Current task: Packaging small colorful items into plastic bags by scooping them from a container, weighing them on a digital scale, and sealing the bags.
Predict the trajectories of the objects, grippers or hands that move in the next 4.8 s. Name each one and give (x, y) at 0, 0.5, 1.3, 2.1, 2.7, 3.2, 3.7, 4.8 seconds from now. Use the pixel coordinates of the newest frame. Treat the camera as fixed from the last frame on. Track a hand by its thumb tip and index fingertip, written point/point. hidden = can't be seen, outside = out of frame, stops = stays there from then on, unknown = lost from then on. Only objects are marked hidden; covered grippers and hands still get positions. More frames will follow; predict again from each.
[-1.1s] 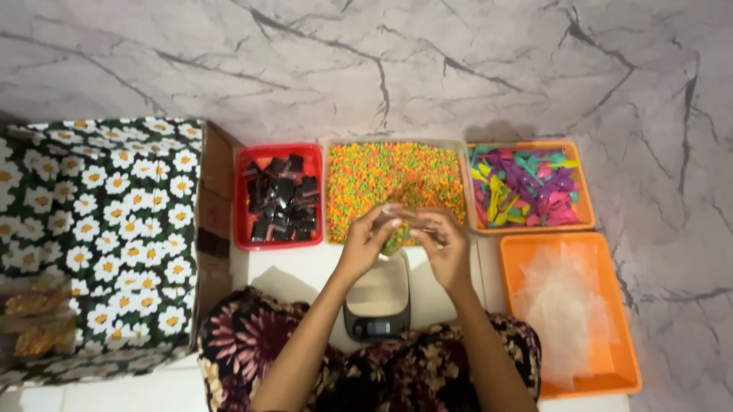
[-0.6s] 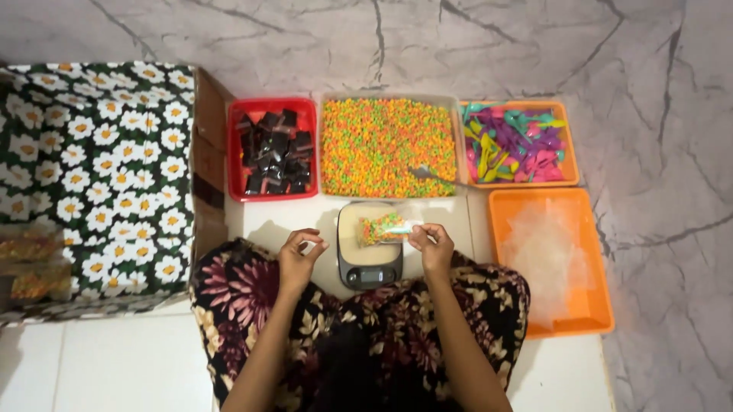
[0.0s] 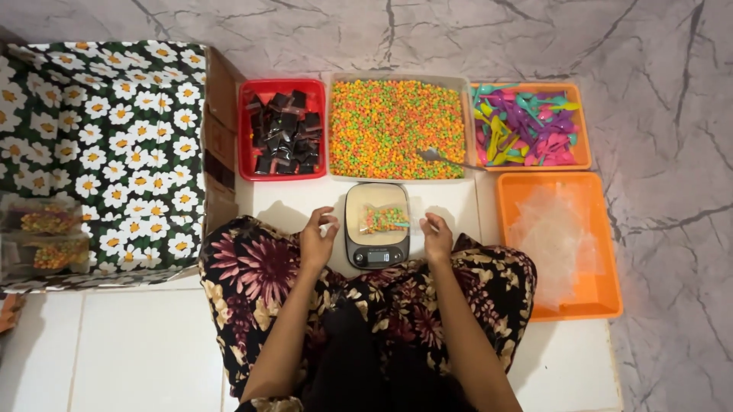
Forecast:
clear plastic bag of colorful cereal: (388, 219) (388, 219) (387, 214) (381, 168) (381, 150) (399, 135) (402, 132) (396, 136)
metal spoon: (449, 161) (449, 161) (449, 161) (451, 160) (451, 118) (467, 117) (448, 124) (442, 137)
left hand: (337, 227)/(333, 211) (339, 226)/(334, 211) (356, 234)/(351, 205) (384, 197)/(372, 174) (385, 182)/(373, 161) (393, 170)/(385, 145) (395, 166)/(387, 144) (390, 165)/(387, 145)
right hand: (421, 218)/(428, 213) (427, 218)/(437, 212) (410, 220)/(416, 215) (476, 166)/(484, 159) (510, 119)/(494, 120) (540, 118)/(520, 119) (505, 108)/(489, 109) (486, 115)/(476, 113)

